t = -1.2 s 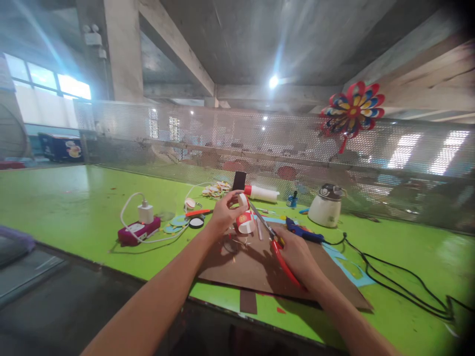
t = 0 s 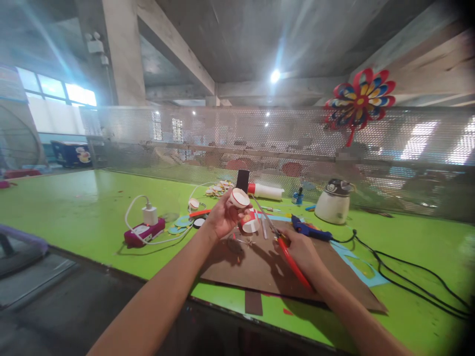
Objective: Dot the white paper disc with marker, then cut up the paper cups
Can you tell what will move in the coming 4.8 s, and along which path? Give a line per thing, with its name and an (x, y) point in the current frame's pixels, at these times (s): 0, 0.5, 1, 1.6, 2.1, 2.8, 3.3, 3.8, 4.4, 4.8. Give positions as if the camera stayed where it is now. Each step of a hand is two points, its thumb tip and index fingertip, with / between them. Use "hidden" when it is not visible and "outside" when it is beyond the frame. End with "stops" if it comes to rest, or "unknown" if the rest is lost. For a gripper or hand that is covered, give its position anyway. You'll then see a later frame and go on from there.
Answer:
left hand: (234, 189)/(245, 197) (239, 195)/(242, 190) (244, 200)/(240, 190) (244, 197)/(240, 189) (245, 197)/(240, 186) (249, 199)/(241, 183) (244, 195)/(239, 184) (249, 200)/(242, 185) (254, 206)/(246, 191) (257, 210)/(249, 194)

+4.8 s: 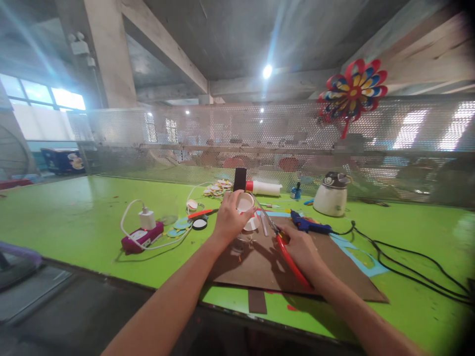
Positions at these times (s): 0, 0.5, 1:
white paper cup base piece: (245, 203) (238, 194) (237, 193)
left hand: (256, 207)/(247, 192) (234, 187)/(242, 194) (232, 189)/(240, 191)
right hand: (279, 239)/(270, 231) (272, 240)/(265, 234) (268, 242)/(261, 235)

